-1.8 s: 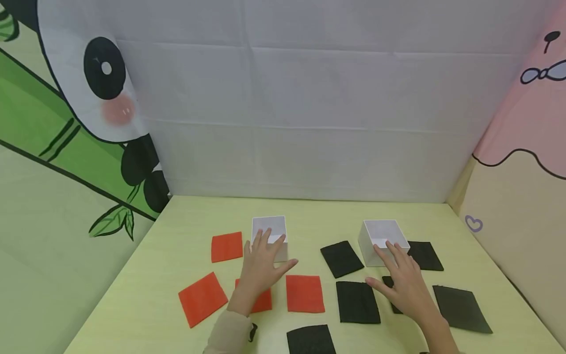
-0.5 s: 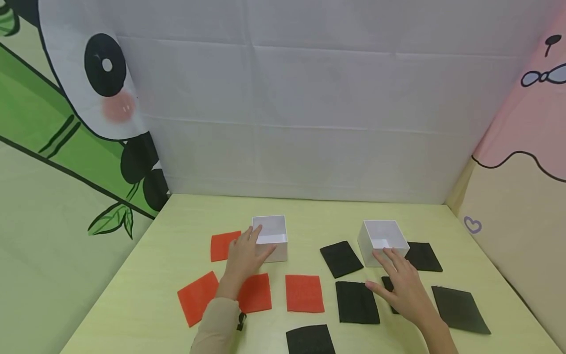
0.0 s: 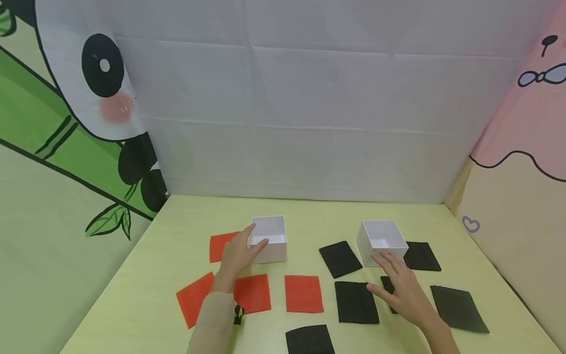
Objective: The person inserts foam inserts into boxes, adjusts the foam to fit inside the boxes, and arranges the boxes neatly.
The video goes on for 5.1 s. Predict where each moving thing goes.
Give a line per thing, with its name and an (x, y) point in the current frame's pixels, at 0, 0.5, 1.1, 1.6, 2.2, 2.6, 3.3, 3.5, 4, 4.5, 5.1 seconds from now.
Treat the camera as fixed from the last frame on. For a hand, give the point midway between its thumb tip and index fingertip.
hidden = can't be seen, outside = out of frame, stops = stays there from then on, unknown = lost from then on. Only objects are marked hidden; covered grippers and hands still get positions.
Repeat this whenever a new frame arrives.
right hand: (361, 270) (361, 275) (356, 286) (350, 292) (348, 296) (348, 301) (348, 302) (348, 303) (350, 302) (354, 296) (357, 285)

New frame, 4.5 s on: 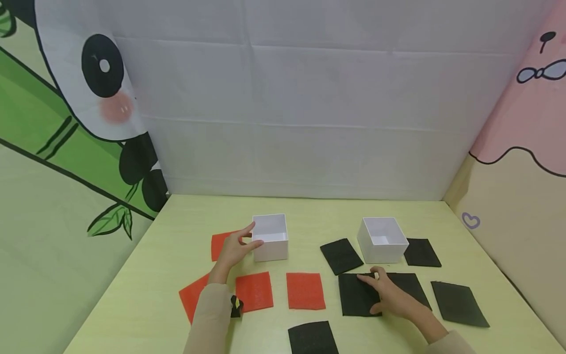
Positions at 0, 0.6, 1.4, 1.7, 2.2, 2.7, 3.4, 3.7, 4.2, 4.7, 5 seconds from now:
black foam square: (359, 295) (362, 293) (351, 279) (346, 273) (333, 263) (325, 253) (312, 238) (306, 235) (295, 228) (283, 224) (276, 224)
right hand: (355, 293) (359, 282) (353, 267) (349, 262) (337, 253) (330, 243) (317, 229) (311, 226) (301, 221) (290, 216) (282, 215)

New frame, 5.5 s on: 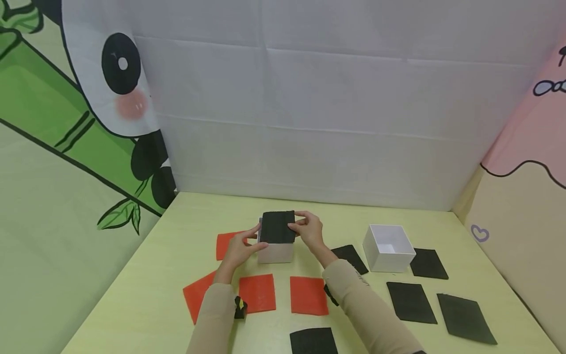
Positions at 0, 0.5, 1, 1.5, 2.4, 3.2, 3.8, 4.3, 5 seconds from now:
right hand: (283, 219) (279, 221) (278, 225) (277, 225) (258, 240) (264, 243) (260, 243) (260, 244) (264, 240)

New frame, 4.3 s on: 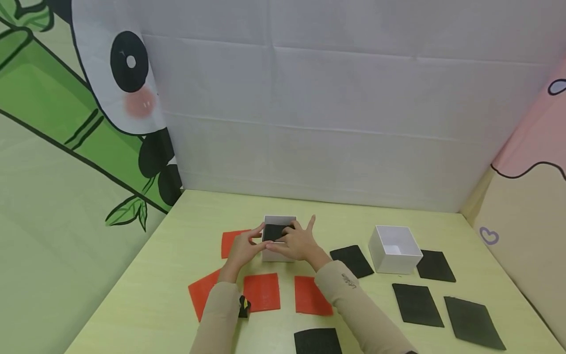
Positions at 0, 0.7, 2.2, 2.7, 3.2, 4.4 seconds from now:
right hand: (265, 243) (270, 240) (296, 293) (306, 323) (310, 348) outside

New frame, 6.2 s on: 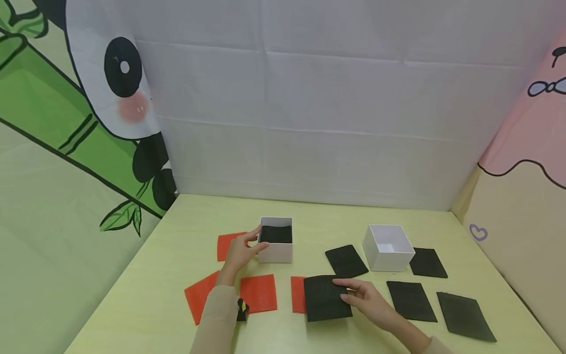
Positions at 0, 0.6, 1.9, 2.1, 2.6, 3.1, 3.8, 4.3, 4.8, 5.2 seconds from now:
black foam square: (327, 298) (328, 273) (308, 244) (304, 241) (293, 232) (283, 226) (277, 229) (276, 231) stops
right hand: (328, 288) (329, 267) (314, 237) (311, 234) (301, 224) (289, 219) (282, 222) (278, 228) (275, 237) (272, 243)

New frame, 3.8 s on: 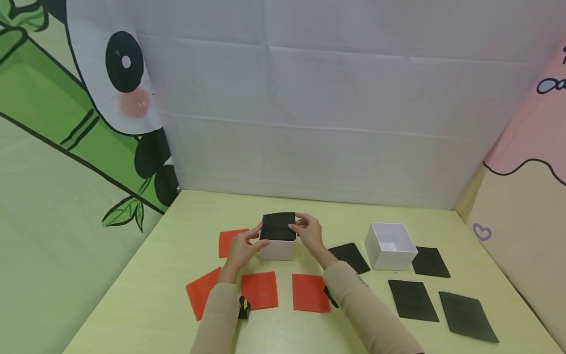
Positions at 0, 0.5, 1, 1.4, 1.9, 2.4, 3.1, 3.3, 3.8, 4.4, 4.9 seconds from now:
right hand: (284, 219) (280, 226) (277, 234) (273, 241) (273, 242) (274, 245) (275, 240) (278, 237) (289, 235) (307, 240) (320, 246)

